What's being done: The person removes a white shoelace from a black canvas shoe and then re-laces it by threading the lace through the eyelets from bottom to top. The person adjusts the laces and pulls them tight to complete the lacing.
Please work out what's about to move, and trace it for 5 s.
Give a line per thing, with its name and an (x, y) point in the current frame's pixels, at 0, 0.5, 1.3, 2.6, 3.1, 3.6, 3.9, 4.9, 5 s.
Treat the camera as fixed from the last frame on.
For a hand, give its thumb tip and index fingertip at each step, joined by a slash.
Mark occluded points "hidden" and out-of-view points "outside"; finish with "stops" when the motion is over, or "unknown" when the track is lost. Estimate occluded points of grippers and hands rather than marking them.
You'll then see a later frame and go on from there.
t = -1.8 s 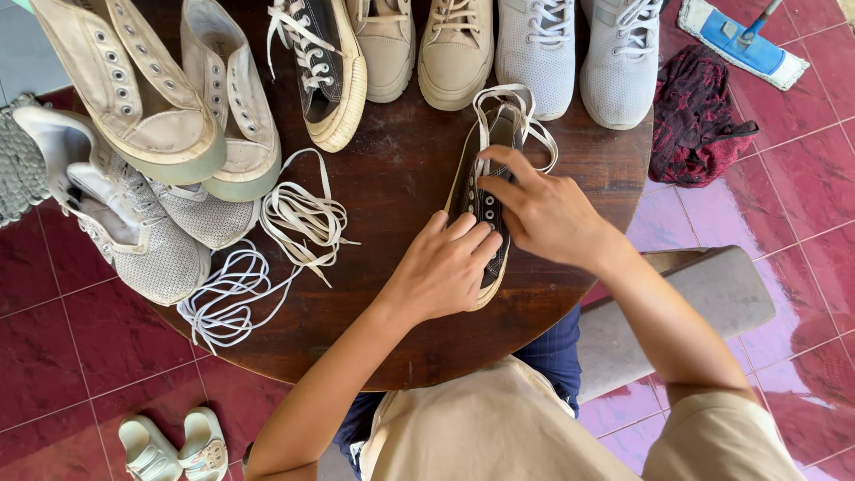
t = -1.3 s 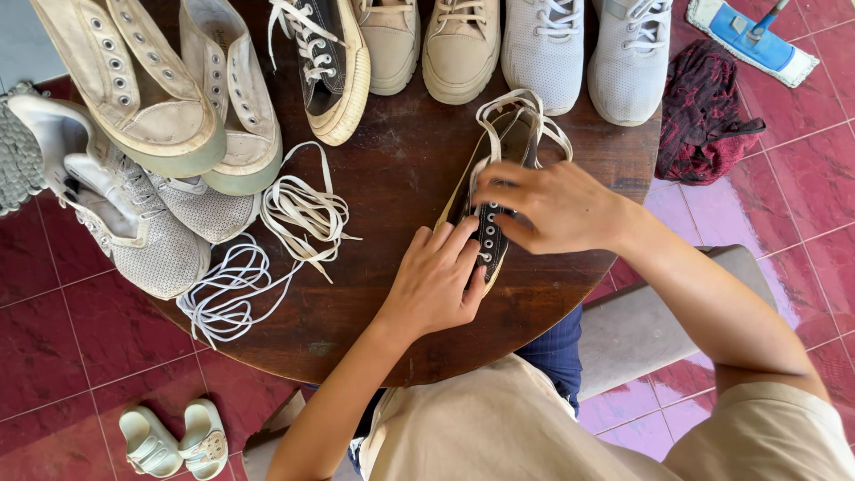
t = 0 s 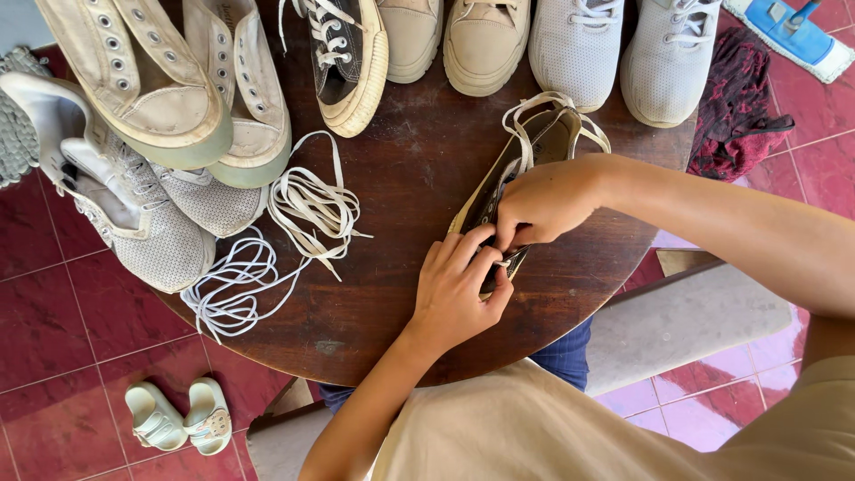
black canvas sneaker: (502, 195) (513, 198) (522, 196) (520, 200) (517, 207) (516, 204) (513, 209) (517, 216) (517, 217)
white flat shoelace: (525, 151) (530, 158) (533, 157) (529, 163) (524, 163) (521, 162) (516, 165) (540, 166) (543, 167)
right hand: (514, 251)/(515, 257) (520, 251)/(525, 246) (528, 229)/(526, 219) (521, 268)/(516, 258) (521, 271)/(514, 261) (520, 271)/(514, 261) (522, 271)/(515, 261) (551, 128)/(562, 117) (554, 117)/(561, 106)

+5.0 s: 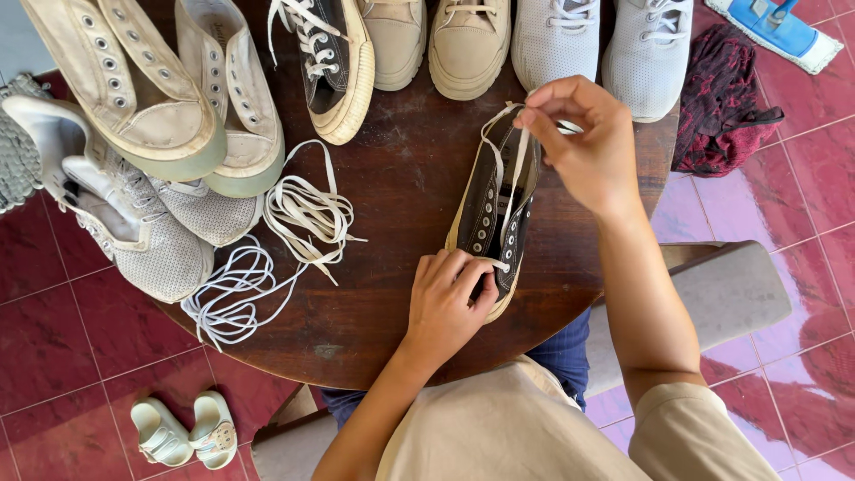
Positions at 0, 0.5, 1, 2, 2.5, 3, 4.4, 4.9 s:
black canvas sneaker: (497, 214) (489, 216) (489, 216) (491, 214) (494, 212) (494, 213) (496, 194) (493, 193)
white flat shoelace: (518, 163) (462, 176) (467, 197) (489, 265) (489, 265) (488, 267) (510, 161) (517, 182)
left hand: (491, 274)/(491, 268) (407, 202)/(455, 210) (446, 234)/(456, 239) (463, 252)/(461, 278) (469, 252)/(466, 276) (471, 249)/(467, 268) (460, 257)/(468, 232) (496, 299)/(468, 247)
right hand: (525, 115)/(531, 104) (466, 319)/(454, 314) (494, 256)/(498, 220) (504, 238)/(503, 225) (492, 247)/(493, 230) (490, 252)/(489, 238) (614, 63)/(603, 80) (560, 149)/(559, 141)

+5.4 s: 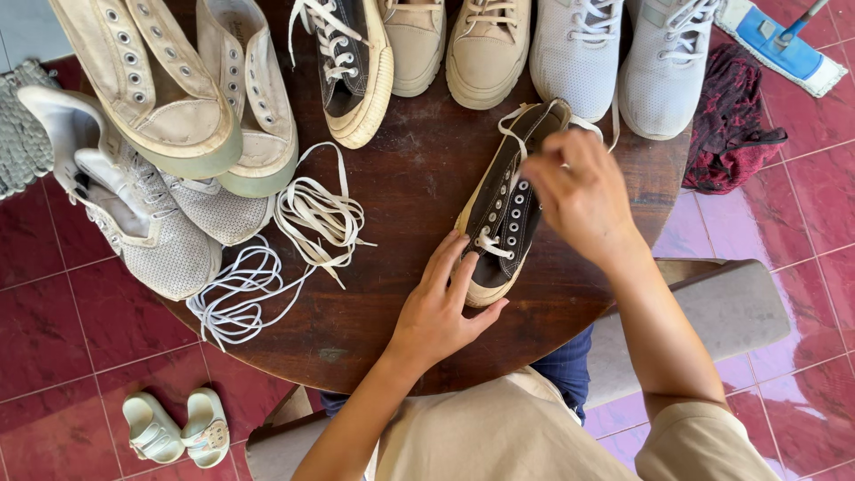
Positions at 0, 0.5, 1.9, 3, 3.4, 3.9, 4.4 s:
black canvas sneaker: (510, 206) (508, 206) (516, 207) (502, 214) (504, 223) (514, 223) (514, 223)
white flat shoelace: (521, 154) (525, 156) (519, 166) (505, 165) (523, 217) (633, 230) (590, 255)
left hand: (504, 302)/(474, 251) (507, 304)/(475, 253) (485, 236)/(479, 233) (511, 279)/(465, 231) (525, 299)/(474, 239) (602, 282)/(604, 281) (499, 374)/(491, 384)
right hand: (524, 174)/(533, 168) (525, 214)/(529, 208) (506, 231)/(507, 218) (514, 151)/(529, 153) (550, 162)/(536, 173) (649, 202)/(647, 178) (692, 117)/(684, 97)

